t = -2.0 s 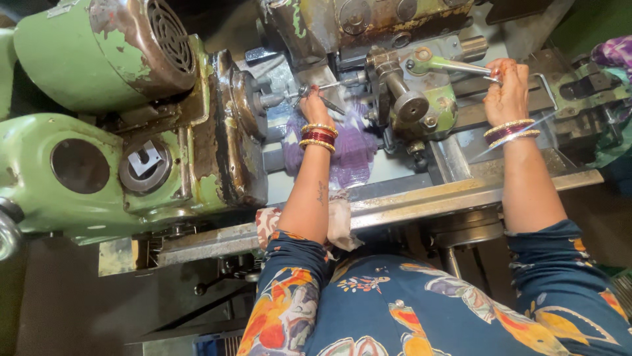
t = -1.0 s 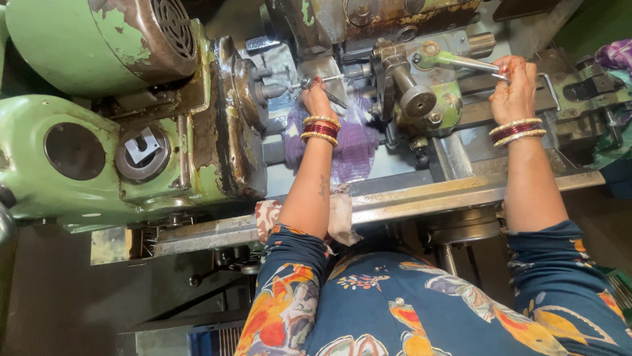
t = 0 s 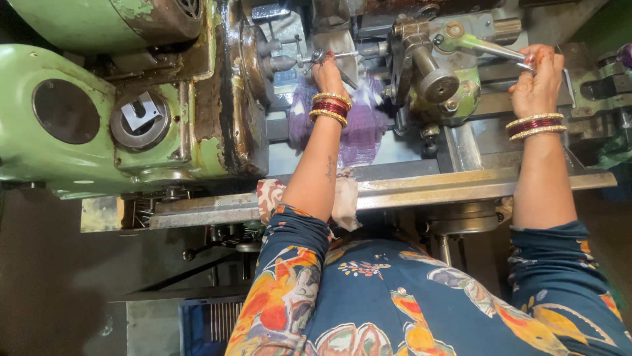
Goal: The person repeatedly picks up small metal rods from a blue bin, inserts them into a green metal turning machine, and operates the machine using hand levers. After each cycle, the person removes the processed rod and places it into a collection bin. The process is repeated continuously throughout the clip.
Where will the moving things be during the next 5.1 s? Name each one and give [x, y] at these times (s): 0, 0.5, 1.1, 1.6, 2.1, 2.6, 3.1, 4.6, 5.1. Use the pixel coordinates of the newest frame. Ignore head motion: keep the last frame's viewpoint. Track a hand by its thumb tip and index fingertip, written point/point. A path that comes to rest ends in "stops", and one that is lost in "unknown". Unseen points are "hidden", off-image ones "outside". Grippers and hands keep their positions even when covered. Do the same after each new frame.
small steel rod: [332, 56] [332, 56] [332, 56] [332, 56] [316, 78] [322, 77] [323, 75] [319, 82] hidden
small steel rod: [342, 75] [341, 75] [342, 74] [341, 67] [338, 67] [336, 60] [336, 59] [329, 61] [329, 61]
metal lathe dog clamp: [300, 60] [300, 60] [300, 60] [300, 60] [283, 84] [284, 82] [282, 81] [282, 87] [294, 122]
metal lathe dog clamp: [318, 57] [318, 57] [320, 55] [312, 51] [311, 57] [309, 57] [308, 57] [301, 66] [301, 66]
green and steel lever with black knob: [488, 47] [489, 48] [488, 47] [485, 48] [498, 44] [500, 41] [499, 41] [495, 57] [495, 57]
left hand: [329, 45]/[330, 51] [328, 45]/[330, 51] [329, 41]/[335, 47] [317, 36]/[323, 43] [314, 41]/[323, 39] [311, 44]/[323, 39] [316, 40]/[322, 46] [365, 90]/[359, 88] [301, 140]/[286, 124]
right hand: [535, 75]/[523, 58] [535, 78]/[523, 61] [538, 69]/[525, 63] [522, 69]/[523, 67] [541, 58]/[541, 50] [546, 57]/[546, 51] [548, 55]/[543, 47] [618, 190]/[631, 184] [484, 205]/[488, 200]

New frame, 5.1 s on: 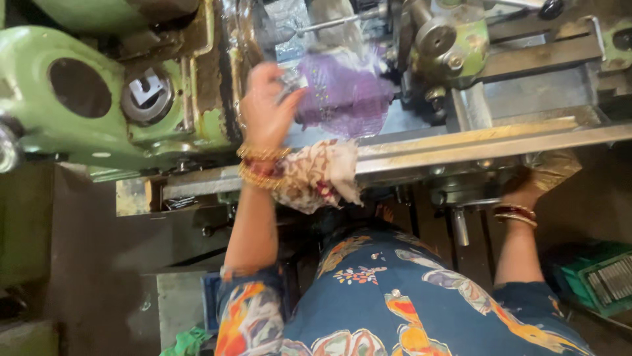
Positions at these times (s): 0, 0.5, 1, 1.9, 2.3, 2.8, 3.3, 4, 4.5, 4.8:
small steel rod: hidden hidden hidden hidden hidden hidden [235, 330] [267, 307] [234, 314] [210, 318]
metal lathe dog clamp: [289, 79] [249, 245] [268, 266] [343, 200] [354, 203] [342, 203] [309, 233] [261, 274] [243, 294] [245, 298]
left hand: [298, 98]/[281, 82] [254, 243]/[242, 242] [269, 267]/[257, 261] [288, 285]/[278, 284] [256, 320]/[253, 316] [259, 344]/[256, 337] [235, 321]/[226, 316] [258, 287]/[256, 273] [251, 303]/[236, 300] [247, 300]/[237, 310]
right hand: [501, 165]/[506, 161] [311, 231]/[313, 234] [282, 247]/[283, 254] [358, 198]/[362, 195] [374, 199]/[377, 200] [361, 197]/[367, 197] [323, 232]/[328, 236] [278, 267]/[280, 276] [258, 273]/[265, 283] [259, 284]/[270, 296]

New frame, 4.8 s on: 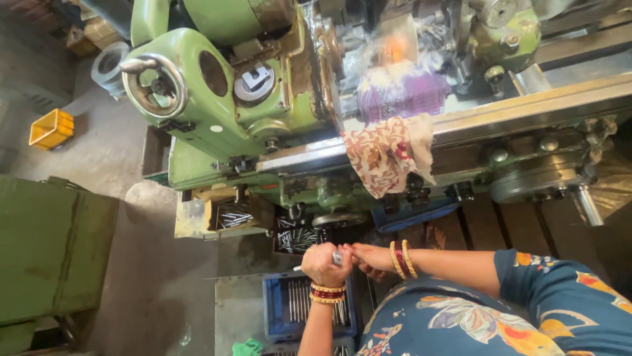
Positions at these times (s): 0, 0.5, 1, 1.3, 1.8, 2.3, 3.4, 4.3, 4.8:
small steel rod: [312, 265] [291, 278] hidden hidden hidden [458, 188] hidden hidden outside
metal lathe dog clamp: [338, 257] [315, 264] [280, 317] [286, 295] [296, 287] [493, 210] outside [333, 261] outside
left hand: [348, 247]/[338, 258] [319, 250]/[309, 265] [283, 296]/[284, 319] [290, 278]/[288, 298] [304, 269]/[299, 287] [513, 216]/[489, 207] [309, 337]/outside [344, 246]/[335, 258] outside
right hand: [348, 248]/[358, 264] [384, 203]/[385, 204] [498, 220]/[504, 218] [433, 198]/[434, 202] [502, 218]/[506, 218] [631, 341]/[629, 341] [348, 229]/[340, 226] [421, 185]/[415, 178] outside

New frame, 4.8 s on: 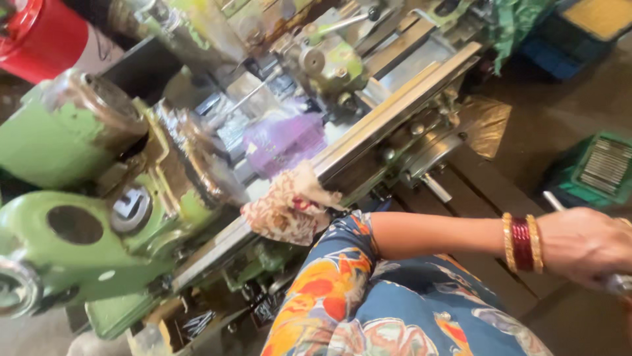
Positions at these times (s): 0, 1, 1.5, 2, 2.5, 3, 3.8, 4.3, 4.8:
small steel rod: [245, 99] [245, 99] [245, 99] [245, 99] [249, 85] [263, 97] [259, 87] [259, 89] [246, 110]
small steel rod: [568, 220] [273, 97] [275, 94] [268, 90] [258, 87] [268, 94] [251, 87] stops
metal lathe dog clamp: [618, 283] [324, 131] [248, 92] [240, 88] [231, 90] [240, 98] [235, 99] stops
metal lathe dog clamp: hidden [235, 108] [235, 108] [235, 108] hidden hidden hidden hidden [228, 125]
green and steel lever with black knob: [341, 24] [348, 18] [351, 16] stops
left hand: [610, 279]/outside [249, 80]/[254, 84] [251, 82]/[260, 87] [244, 77]/[255, 84] [229, 79]/[241, 83] [238, 86]/[252, 93] [238, 89]/[240, 93] [236, 96]/[234, 92] [272, 92]/[278, 102]
right hand: [589, 279]/[593, 274] [382, 2]/outside [389, 10]/[378, 9] [389, 10]/[380, 8] [379, 9]/[384, 15] outside outside/[380, 1] [382, 12]/[375, 6] unknown

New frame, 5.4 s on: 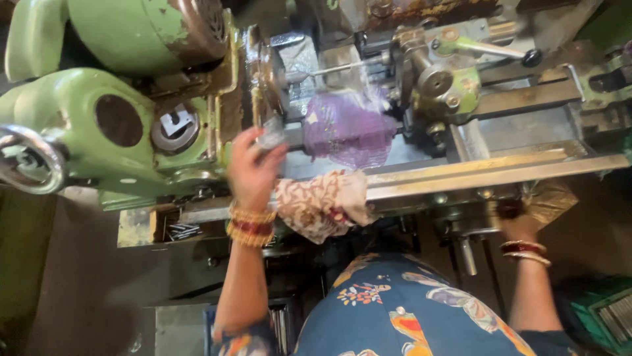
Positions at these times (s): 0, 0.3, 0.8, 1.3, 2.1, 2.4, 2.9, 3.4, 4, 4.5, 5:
small steel rod: hidden hidden hidden hidden [289, 295] [282, 336] hidden hidden hidden hidden hidden
small steel rod: hidden hidden hidden hidden hidden hidden hidden hidden [292, 288] [305, 317] [253, 340]
metal lathe dog clamp: [269, 138] [220, 266] [279, 279] [269, 293] [291, 259] [345, 217] [375, 228] [367, 240] [301, 270] [296, 289] [287, 314]
thin metal hex key: hidden hidden hidden [277, 284] hidden hidden hidden hidden hidden [302, 291] hidden
left hand: [282, 156]/[268, 144] [227, 258]/[216, 258] [281, 280]/[269, 271] [270, 298]/[257, 289] [286, 295]/[282, 291] [295, 324]/[281, 323] outside outside [292, 290]/[289, 274] [299, 286]/[298, 278] [288, 311]/[277, 323]
right hand: [490, 206]/[496, 196] [368, 245]/[367, 242] [286, 261]/[288, 268] [280, 280]/[283, 288] [307, 251]/[304, 250] [356, 214]/[360, 209] [385, 226]/[389, 232] [377, 238]/[380, 245] [313, 266]/[315, 274] [307, 288]/[309, 283] [299, 296]/[307, 307]

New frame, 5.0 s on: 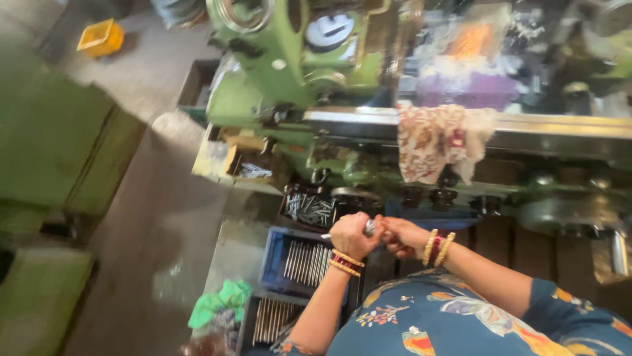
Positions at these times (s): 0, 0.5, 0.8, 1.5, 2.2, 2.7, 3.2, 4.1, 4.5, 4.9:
small steel rod: [341, 233] [335, 229] [316, 233] hidden hidden hidden [503, 31] [496, 36] stops
metal lathe dog clamp: [370, 227] [364, 247] [342, 227] [307, 248] [316, 256] [418, 194] outside [472, 17] stops
left hand: [379, 217]/[366, 226] [379, 235]/[366, 241] [352, 216]/[338, 225] [313, 237]/[305, 250] [322, 245]/[314, 258] [434, 183]/[414, 190] outside [484, 8]/[485, 16] stops
right hand: [380, 220]/[385, 232] [370, 231]/[375, 252] [424, 206]/[424, 208] [499, 240]/[503, 238] [503, 261]/[503, 258] [464, 202]/[461, 201] outside outside outside outside

